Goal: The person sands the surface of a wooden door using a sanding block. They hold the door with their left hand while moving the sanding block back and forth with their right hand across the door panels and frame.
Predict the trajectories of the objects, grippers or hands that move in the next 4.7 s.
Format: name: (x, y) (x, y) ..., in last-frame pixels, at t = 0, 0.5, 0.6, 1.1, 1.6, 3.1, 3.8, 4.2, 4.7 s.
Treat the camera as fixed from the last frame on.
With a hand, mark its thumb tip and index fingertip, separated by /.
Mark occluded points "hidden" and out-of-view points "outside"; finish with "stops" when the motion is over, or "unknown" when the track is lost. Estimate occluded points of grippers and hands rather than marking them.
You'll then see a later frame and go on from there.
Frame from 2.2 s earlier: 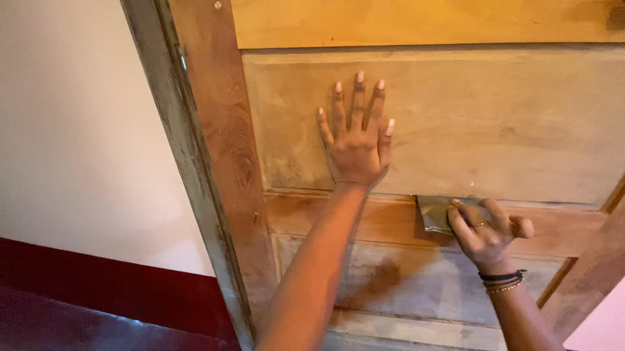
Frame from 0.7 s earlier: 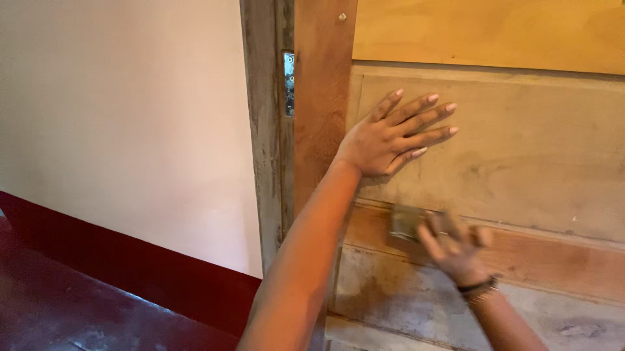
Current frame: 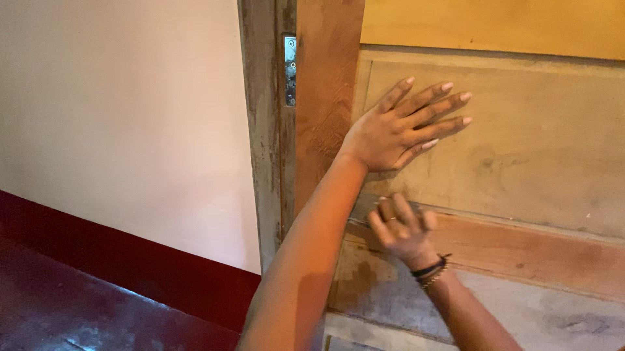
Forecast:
dark gray sanding block: (374, 210) (396, 215) (371, 210) (409, 219) (455, 231) (542, 245) (539, 250) outside outside
left hand: (436, 142)/(472, 118) (430, 141)/(465, 118) (434, 140)/(470, 117) (429, 140)/(465, 118) (434, 141)/(466, 118) (425, 140)/(457, 117) (423, 141)/(451, 119) (425, 141)/(453, 120) (418, 139)/(443, 118)
right hand: (381, 211)/(378, 213) (412, 223)/(407, 220) (378, 211)/(373, 211) (416, 232)/(420, 218) (469, 232)/(465, 228) (558, 254)/(546, 237) (579, 257)/(555, 250) outside outside

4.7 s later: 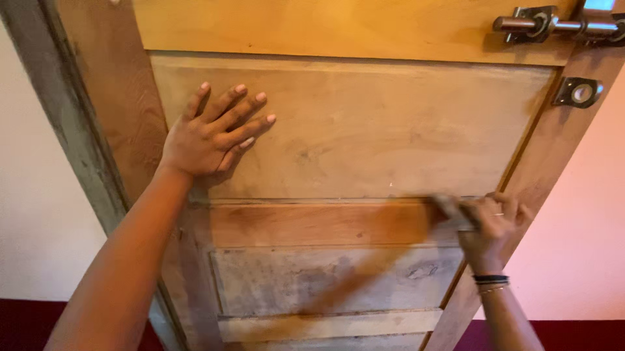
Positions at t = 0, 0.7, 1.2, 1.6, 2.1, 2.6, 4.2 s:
dark gray sanding block: (459, 213) (443, 115) (434, 108) (439, 100) (411, 121) (406, 117) hidden
left hand: (250, 138)/(270, 115) (246, 137)/(259, 106) (243, 170)/(241, 134) (158, 127)/(119, 95) (174, 133)/(142, 102) (147, 131)/(134, 99) (148, 135)/(133, 102)
right hand: (446, 204)/(461, 204) (423, 113)/(482, 108) (415, 120)/(456, 97) (424, 110)/(442, 102) (419, 97)/(408, 87) (412, 97)/(401, 88) unknown

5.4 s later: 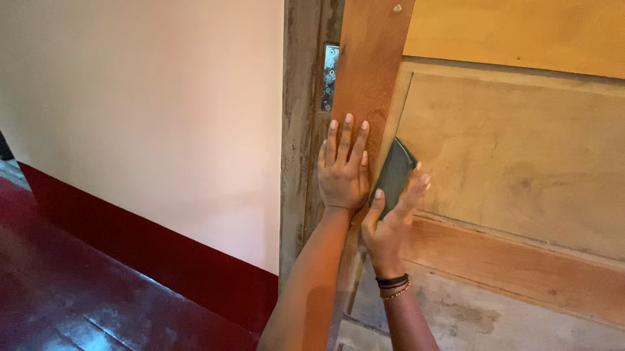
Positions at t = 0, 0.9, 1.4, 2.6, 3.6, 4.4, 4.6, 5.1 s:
dark gray sanding block: (394, 175) (387, 168) (402, 123) (388, 144) (389, 125) (379, 155) (381, 138) (375, 186)
right hand: (379, 191)/(426, 175) (376, 181)/(398, 165) (393, 143)/(422, 128) (386, 149)/(411, 137) (391, 142)/(414, 121) (385, 170)/(394, 149) (386, 159)/(400, 138) (375, 203)/(387, 183)

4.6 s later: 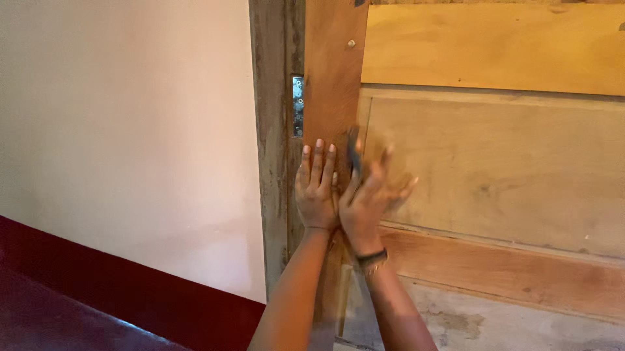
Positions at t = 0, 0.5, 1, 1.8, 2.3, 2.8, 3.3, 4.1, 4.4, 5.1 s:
dark gray sanding block: (354, 156) (354, 200) (493, 116) (482, 144) stops
left hand: (336, 171)/(331, 145) (335, 172)/(332, 146) (336, 176)/(333, 150) (400, 198)/(384, 163) (401, 188)/(375, 149) (393, 201)/(375, 156) (465, 180)/(445, 127) (449, 183)/(438, 139) stops
right hand: (361, 174)/(371, 155) (356, 216)/(365, 197) (481, 142)/(500, 113) (488, 160)/(487, 124) (486, 159)/(486, 125) (486, 160)/(485, 126) (463, 161)/(485, 125) (471, 161)/(486, 126) stops

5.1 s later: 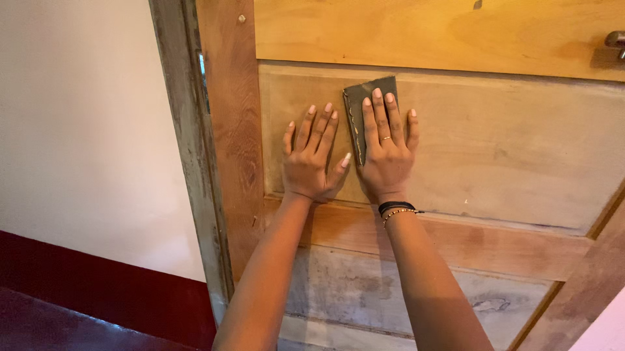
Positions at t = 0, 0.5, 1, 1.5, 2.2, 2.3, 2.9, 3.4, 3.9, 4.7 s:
dark gray sanding block: (369, 116) (368, 117) (370, 118) (368, 118) (365, 120) (363, 119) (361, 121) (365, 127) (336, 155) (261, 139)
left hand: (347, 152)/(333, 113) (345, 152)/(332, 113) (346, 153)/(334, 114) (345, 153)/(332, 114) (335, 150)/(325, 113) (336, 150)/(324, 114) (339, 162)/(325, 120) (316, 152)/(313, 113) (241, 106)/(234, 72) (234, 110)/(210, 84)
right hand: (363, 131)/(369, 99) (359, 137)/(368, 100) (359, 135)/(368, 100) (362, 136)/(367, 101) (361, 136)/(362, 100) (361, 137)/(362, 100) (355, 134)/(359, 104) (368, 138)/(366, 107) (330, 165)/(341, 132) (267, 154)/(268, 115)

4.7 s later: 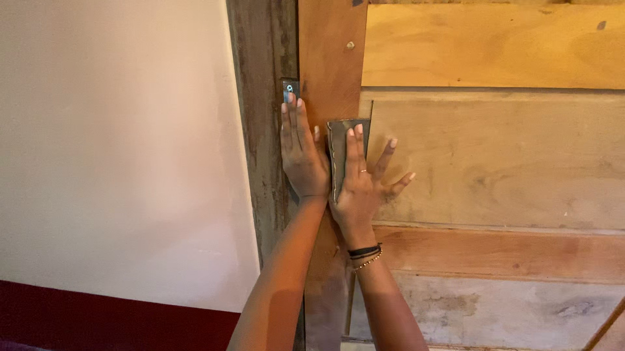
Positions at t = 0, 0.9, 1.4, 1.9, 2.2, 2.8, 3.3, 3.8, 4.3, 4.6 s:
dark gray sanding block: (347, 156) (347, 159) (349, 128) (351, 155) (351, 140) (339, 162) (337, 150) (507, 113) (478, 109) (474, 110)
left hand: (315, 127)/(297, 101) (311, 129)/(294, 103) (309, 129)/(293, 101) (308, 131)/(295, 102) (309, 131)/(295, 103) (313, 128)/(299, 103) (309, 128)/(300, 101) (339, 136)/(333, 104) (347, 144)/(344, 112) (354, 166)/(343, 130)
right hand: (350, 170)/(359, 131) (358, 175)/(369, 135) (367, 152)/(365, 112) (356, 160)/(372, 133) (361, 166)/(368, 126) (354, 171)/(357, 141) (346, 166)/(349, 136) (489, 129)/(528, 95) (478, 124)/(496, 90) (475, 123)/(490, 91)

